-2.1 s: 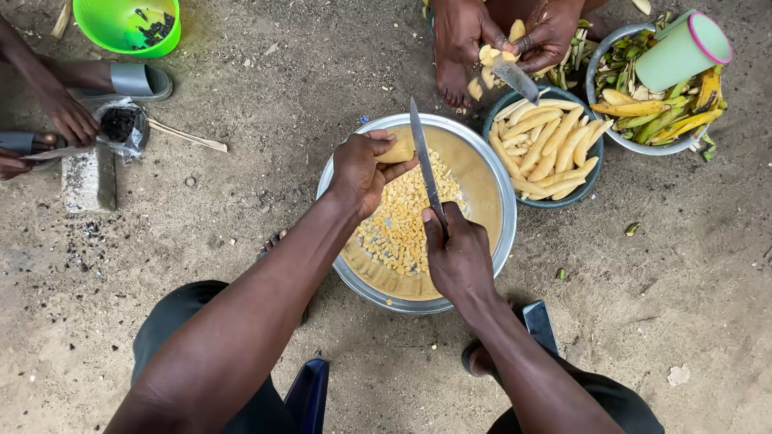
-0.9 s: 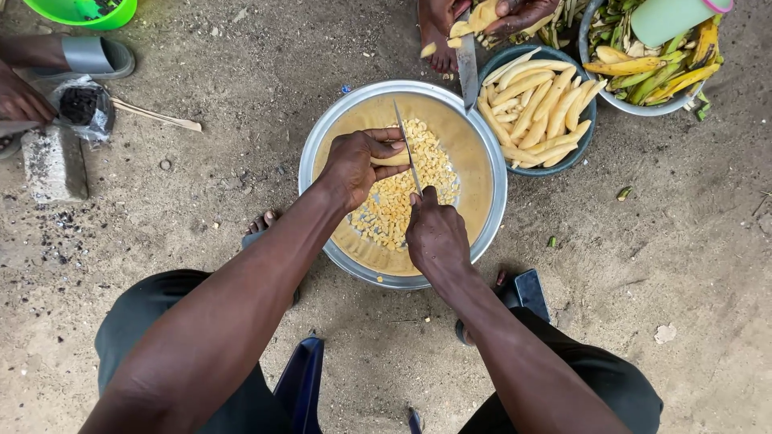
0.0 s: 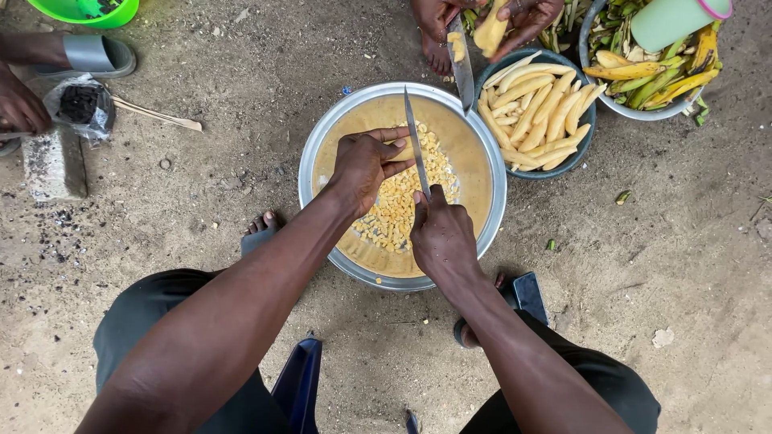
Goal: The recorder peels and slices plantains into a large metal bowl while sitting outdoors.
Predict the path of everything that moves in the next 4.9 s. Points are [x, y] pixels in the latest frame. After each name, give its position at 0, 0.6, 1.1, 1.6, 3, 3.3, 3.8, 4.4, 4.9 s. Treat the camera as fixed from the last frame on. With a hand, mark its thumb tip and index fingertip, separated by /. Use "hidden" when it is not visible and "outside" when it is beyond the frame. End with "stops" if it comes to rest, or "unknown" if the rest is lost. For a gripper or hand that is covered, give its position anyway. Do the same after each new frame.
kitchen knife with black handle: [421, 166] [421, 163] [422, 165] [425, 168] [423, 169] [423, 168] [432, 163] [422, 170] [423, 184]
short piece of peeled plantain: [402, 151] [406, 156] [405, 151] [410, 163] [407, 155] [410, 159] [417, 159] [417, 165] [396, 161]
left hand: [398, 143]/[410, 134] [401, 154]/[412, 136] [402, 144]/[413, 135] [408, 160]/[420, 142] [397, 153]/[412, 143] [402, 155]/[418, 145] [409, 161]/[422, 147] [411, 161]/[418, 150] [386, 155]/[391, 152]
right hand: [416, 197]/[425, 207] [419, 191]/[427, 201] [418, 193]/[428, 203] [421, 194]/[429, 202] [419, 195]/[427, 204] [417, 197]/[428, 202] [426, 191]/[430, 200] [416, 197]/[423, 203] [420, 209]/[439, 181]

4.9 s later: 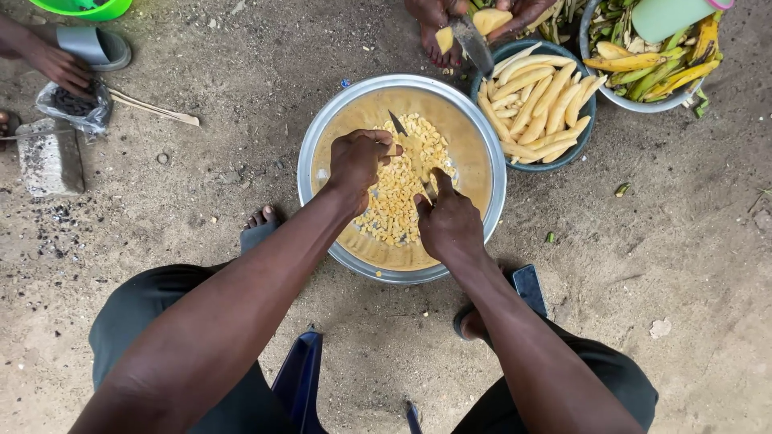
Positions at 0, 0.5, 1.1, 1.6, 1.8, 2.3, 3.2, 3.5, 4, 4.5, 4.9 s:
kitchen knife with black handle: [421, 172] [426, 171] [401, 218] [406, 187] [412, 173] [412, 162] [404, 149] [412, 150] [401, 157] [398, 164] [396, 157]
short piece of peeled plantain: [393, 149] [391, 162] [378, 172] [384, 141] [394, 130] [396, 117] [404, 125] [394, 120] [379, 126] stops
left hand: [383, 143]/[389, 140] [382, 158]/[391, 152] [370, 170]/[374, 162] [369, 138]/[385, 142] [381, 127]/[399, 118] [383, 103]/[408, 100] [392, 114]/[419, 122] [380, 113]/[403, 108] [364, 112]/[382, 109] [371, 106]/[390, 106] [352, 71]/[397, 108]
right hand: [418, 198]/[437, 170] [422, 195]/[440, 180] [405, 241]/[414, 229] [408, 220]/[414, 218] [411, 209]/[419, 209] [405, 202]/[419, 204] [396, 200]/[410, 187] [408, 189]/[418, 189] [401, 197]/[409, 200] [397, 202]/[407, 206] [395, 199]/[405, 201]

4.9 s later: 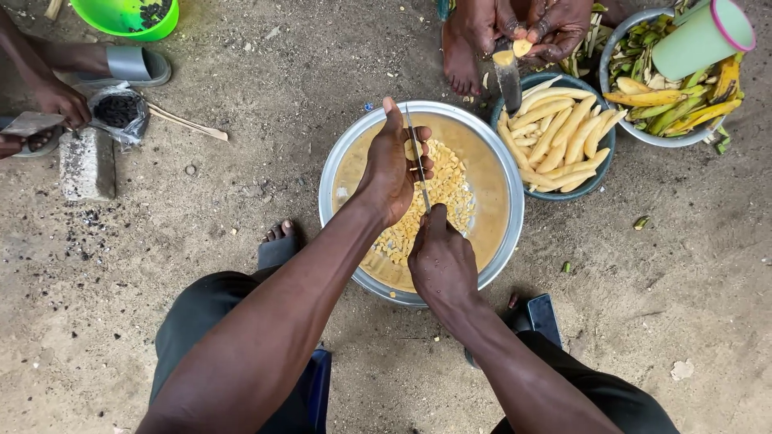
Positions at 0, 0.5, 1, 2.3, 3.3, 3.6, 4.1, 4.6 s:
kitchen knife with black handle: [423, 183] [420, 179] [447, 190] [433, 182] [437, 184] stops
short piece of peeled plantain: [413, 149] [418, 154] [425, 140] [421, 159] [423, 155] [426, 158] [433, 161] [431, 152]
left hand: [387, 102]/[427, 137] [399, 104]/[423, 121] [422, 134]/[440, 124] [414, 147]/[436, 145] [423, 152]/[441, 143] [425, 150]/[445, 142] [429, 172]/[441, 137] [428, 152]/[443, 136]
right hand: [421, 224]/[430, 226] [421, 229]/[428, 217] [431, 211]/[431, 213] [430, 212]/[441, 221] [430, 206]/[441, 212] stops

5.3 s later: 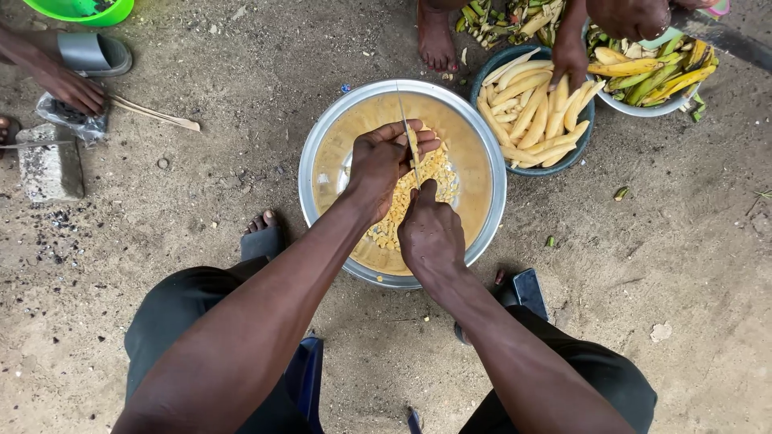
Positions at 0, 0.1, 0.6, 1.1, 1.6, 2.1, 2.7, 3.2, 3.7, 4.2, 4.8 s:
kitchen knife with black handle: [414, 163] [414, 164] [417, 177] [429, 184] [424, 174] [419, 178] [421, 177] [424, 178] [426, 181] [432, 179] [416, 179]
short piece of peeled plantain: [410, 141] [411, 142] [398, 137] [396, 141] [401, 146] [393, 143] [395, 149] [396, 149] [395, 139] [402, 140] [401, 144]
left hand: [403, 134]/[421, 126] [401, 136]/[421, 126] [399, 129]/[416, 117] [391, 140]/[411, 126] [397, 145]/[412, 128] [392, 145]/[404, 129] [389, 146]/[403, 132] [394, 152]/[405, 140] [386, 140]/[406, 130] [397, 136]/[408, 133] [394, 139]/[407, 132]
right hand: [412, 196]/[424, 197] [412, 199]/[423, 197] [408, 194]/[418, 203] [409, 189]/[417, 220] [417, 194]/[432, 208] [414, 201]/[430, 213] [415, 200]/[432, 212] [416, 201]/[431, 215] [419, 203]/[433, 213] [423, 202]/[437, 216] [413, 210]/[428, 215]

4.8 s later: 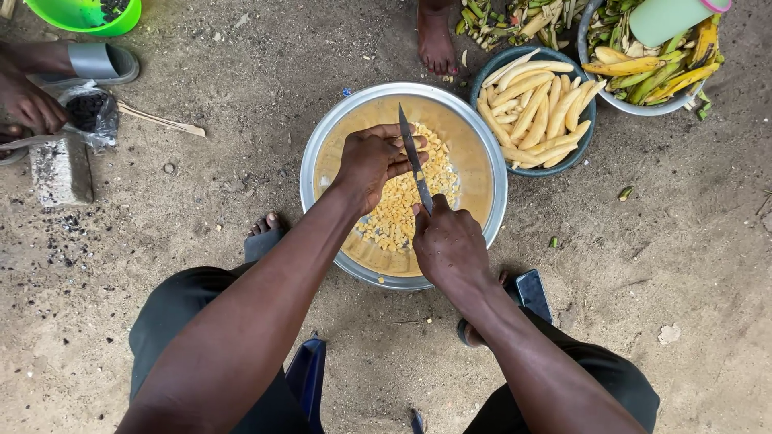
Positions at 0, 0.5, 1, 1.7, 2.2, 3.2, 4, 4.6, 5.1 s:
kitchen knife with black handle: [420, 178] [413, 178] [423, 180] [419, 176] [417, 179] [417, 185] [424, 189] [456, 192] [473, 210]
short piece of peeled plantain: [404, 143] [408, 146] [394, 133] [403, 140] [397, 146] [407, 147] [395, 162] hidden hidden
left hand: [397, 138]/[411, 131] [395, 139]/[411, 134] [396, 132]/[407, 121] [392, 125]/[405, 133] [394, 137]/[402, 132] [402, 155]/[411, 129] [404, 139]/[407, 147] [398, 176]/[405, 165] [390, 200]/[387, 179]
right hand: [416, 210]/[432, 214] [411, 204]/[422, 216] [416, 205]/[430, 216] [417, 206]/[430, 215] [414, 210]/[429, 217] [414, 234]/[442, 211] [423, 235]/[451, 210] [442, 223]/[474, 205] [474, 238]/[491, 226]

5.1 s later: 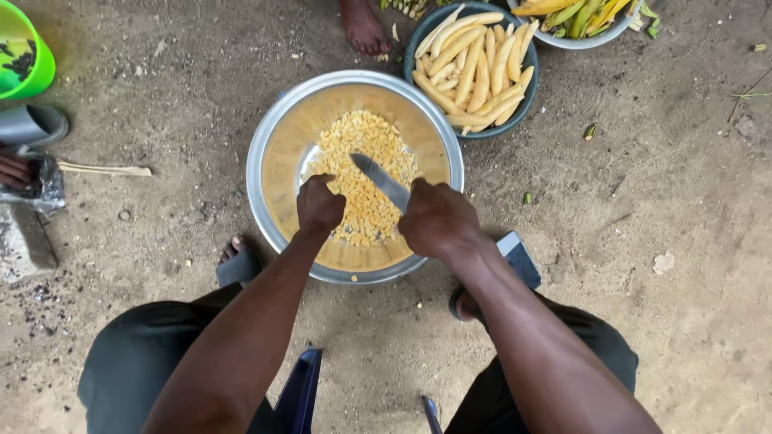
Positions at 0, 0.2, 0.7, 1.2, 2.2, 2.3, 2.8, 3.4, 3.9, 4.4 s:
kitchen knife with black handle: [398, 195] [405, 186] [454, 130] [499, 108] [413, 56] [410, 61] [458, 135] [310, 165] [277, 169] [280, 166]
long whole peeled plantain: hidden hidden hidden hidden [447, 94] [429, 107] [443, 153] [295, 167] [265, 177] [269, 180]
left hand: [337, 198]/[331, 178] [347, 202]/[340, 184] [433, 130]/[440, 123] [488, 134]/[492, 107] [448, 81]/[451, 75] [427, 87]/[432, 85] [436, 120]/[452, 113] [309, 136]/[312, 120] [271, 147]/[280, 148] [277, 149]/[284, 144]
right hand: [403, 224]/[421, 207] [411, 210]/[392, 164] [440, 172]/[463, 185] [483, 127]/[504, 138] [446, 122]/[453, 127] [442, 123]/[447, 130] [458, 152]/[463, 139] [485, 145]/[489, 153] [500, 278]/[523, 267] [508, 277]/[515, 271]

